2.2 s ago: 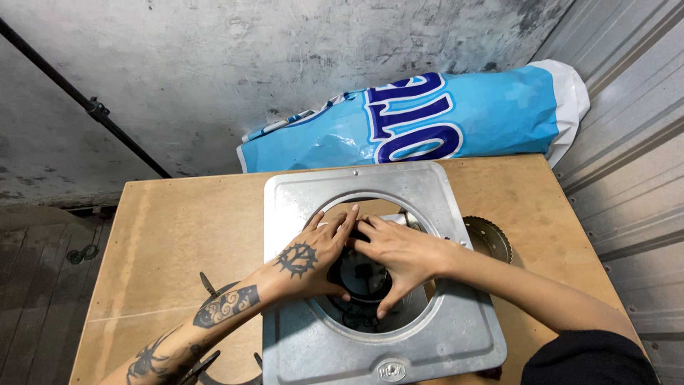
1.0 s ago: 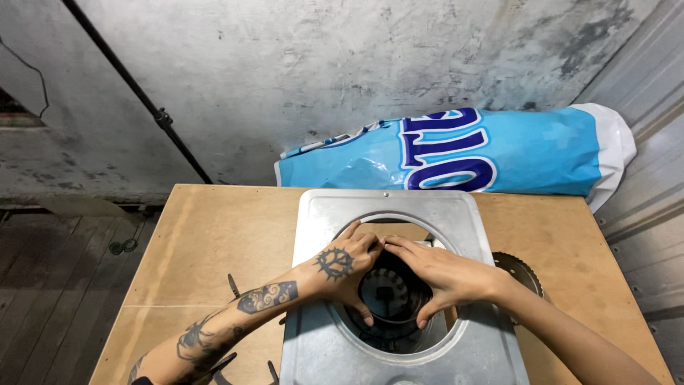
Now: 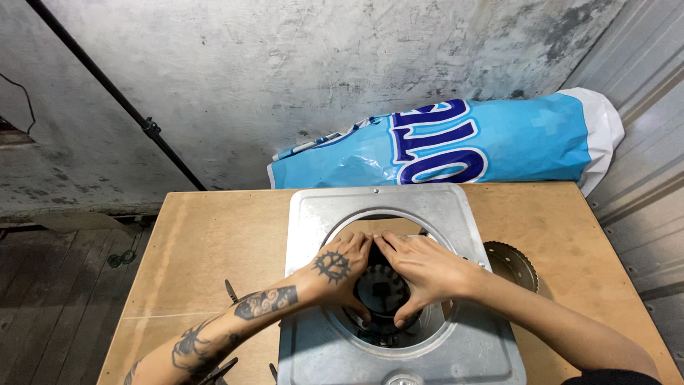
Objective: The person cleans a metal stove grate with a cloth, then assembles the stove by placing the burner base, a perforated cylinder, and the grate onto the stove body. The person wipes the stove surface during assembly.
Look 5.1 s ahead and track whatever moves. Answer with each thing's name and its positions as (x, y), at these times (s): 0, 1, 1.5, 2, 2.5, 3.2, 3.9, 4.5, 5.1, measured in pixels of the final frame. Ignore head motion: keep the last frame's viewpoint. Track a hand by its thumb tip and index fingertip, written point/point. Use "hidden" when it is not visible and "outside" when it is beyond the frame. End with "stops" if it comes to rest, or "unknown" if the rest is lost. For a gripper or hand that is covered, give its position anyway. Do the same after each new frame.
black perforated cylinder: (382, 287) (380, 277) (380, 279) (370, 268) (370, 272) stops
left hand: (365, 321)/(364, 238) (364, 314)/(367, 230) (368, 316)/(365, 247) (353, 289)/(332, 207) (332, 284)/(330, 216) (331, 291)/(334, 223) (328, 285)/(328, 220) (327, 284)/(327, 222) (325, 285)/(326, 227)
right hand: (399, 326)/(382, 231) (410, 322)/(390, 225) (405, 323)/(391, 229) (381, 319)/(354, 224) (396, 312)/(345, 242) (384, 316)/(353, 245) (369, 309)/(339, 278) (345, 300)/(340, 252) (377, 333)/(337, 294)

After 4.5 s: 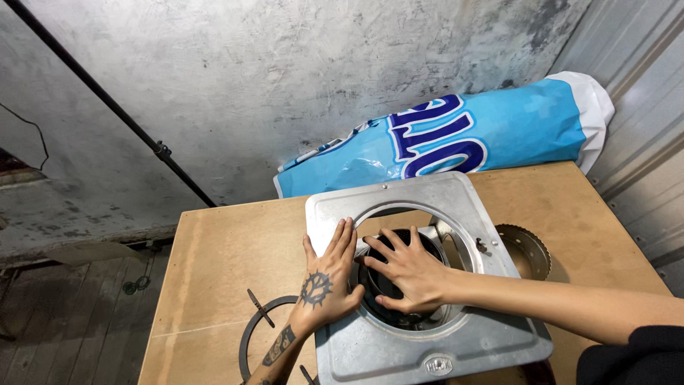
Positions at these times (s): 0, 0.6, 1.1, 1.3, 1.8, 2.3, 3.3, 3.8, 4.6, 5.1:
black perforated cylinder: (395, 273) (398, 272) (401, 276) (402, 274) (400, 277) (437, 292) stops
crimped metal ring sleeve: (520, 253) (520, 253) (520, 253) (520, 253) (520, 253) (520, 253) (520, 253) (637, 293) outside outside
left hand: (359, 288)/(350, 226) (357, 289)/(349, 232) (358, 290)/(355, 230) (356, 291)/(355, 231) (358, 295)/(355, 236) (356, 301)/(358, 239) (497, 275)/(527, 219) (488, 280)/(504, 233) (510, 353)/(515, 195) (440, 353)/(413, 231)
right hand: (379, 302)/(366, 255) (416, 330)/(370, 296) (392, 317)/(366, 286) (379, 309)/(369, 272) (398, 328)/(368, 272) (507, 217)/(516, 178) (501, 312)/(508, 254) (525, 311)/(541, 288) (575, 326)/(582, 255) (504, 333)/(499, 283)

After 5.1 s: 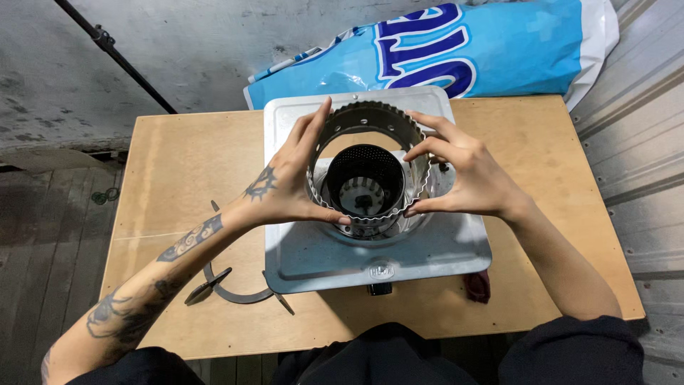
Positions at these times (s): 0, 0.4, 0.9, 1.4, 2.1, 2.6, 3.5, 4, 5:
crimped metal ring sleeve: (370, 163) (371, 175) (368, 181) (372, 183) (362, 190) (357, 190) (360, 191) (360, 195) (366, 192)
left hand: (349, 224)/(327, 99) (352, 228)/(347, 117) (348, 225)/(347, 124) (347, 226)/(354, 125) (351, 221)/(347, 123) (350, 224)/(348, 126) (358, 231)/(355, 129) (347, 225)/(365, 131) (348, 196)/(353, 142)
right hand: (411, 210)/(411, 162) (406, 217)/(401, 153) (403, 215)/(391, 155) (404, 224)/(393, 163) (389, 225)/(357, 143) (387, 229)/(348, 152) (379, 235)/(339, 155) (374, 231)/(375, 160) (363, 230)/(352, 157)

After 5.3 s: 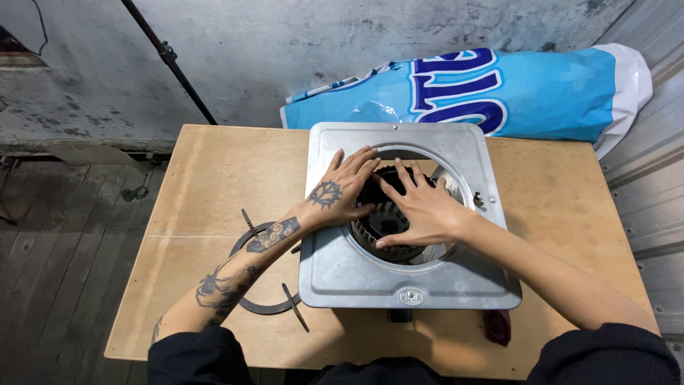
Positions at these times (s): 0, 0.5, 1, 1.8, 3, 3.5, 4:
crimped metal ring sleeve: (398, 214) (393, 214) (392, 220) (388, 214) (388, 205) (384, 221) (384, 221)
four-pronged metal stove grate: (269, 268) (269, 268) (269, 268) (269, 268) (269, 268) (263, 252) (168, 236)
left hand: (370, 210)/(380, 159) (375, 242)/(383, 163) (364, 247)/(391, 158) (350, 238)/(403, 160) (225, 248)/(214, 238) (217, 274)/(214, 271) (106, 276)/(100, 285)
right hand: (381, 247)/(386, 178) (397, 260)/(391, 179) (415, 257)/(388, 173) (401, 255)/(397, 167) (367, 241)/(343, 191) (346, 209)/(331, 149) (404, 239)/(409, 187)

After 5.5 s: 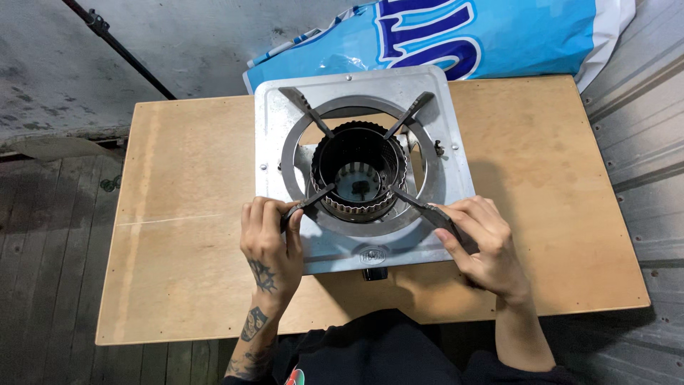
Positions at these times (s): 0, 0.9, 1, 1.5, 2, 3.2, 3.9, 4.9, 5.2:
four-pronged metal stove grate: (358, 163) (370, 162) (367, 160) (377, 164) stops
maroon cloth: (472, 263) (472, 263) (472, 263) (472, 263) (472, 263) (478, 266) (353, 256) (282, 299) (238, 251)
left hand: (303, 205)/(291, 211) (314, 205)/(306, 200) (317, 208)/(307, 204) (295, 183)/(290, 174) (290, 154)/(294, 148) (290, 208)/(289, 194) (255, 239)/(261, 200) (312, 309)/(284, 263) (259, 245)/(249, 235)
right hand: (438, 230)/(436, 208) (435, 218)/(432, 195) (439, 212)/(434, 191) (453, 187)/(460, 156) (452, 147)/(454, 135) (483, 246)/(493, 234) (356, 269)/(346, 247) (296, 310)/(283, 283) (350, 263)/(355, 226)

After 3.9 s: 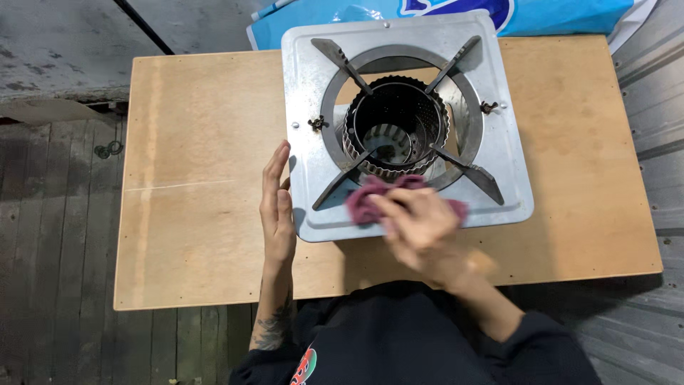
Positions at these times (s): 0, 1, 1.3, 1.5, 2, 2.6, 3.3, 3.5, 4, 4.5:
maroon cloth: (387, 201) (315, 246) (264, 200) (297, 128) (286, 107) (297, 148) (299, 53) (302, 79) (308, 40) (298, 91)
left hand: (283, 188)/(286, 150) (344, 257)/(315, 210) (285, 196)/(277, 184) (307, 128)/(308, 116) (299, 122)/(298, 97) (304, 169)/(308, 149) (303, 76)/(308, 63) (302, 116)/(308, 101) (304, 43)/(309, 35) (298, 120)/(301, 112)
right hand: (386, 219)/(376, 196) (327, 259)/(315, 230) (382, 210)/(387, 172) (383, 213)/(385, 167) (384, 206)/(382, 162) (382, 203)/(378, 163) (382, 207)/(379, 166) (383, 202)/(379, 160) stops

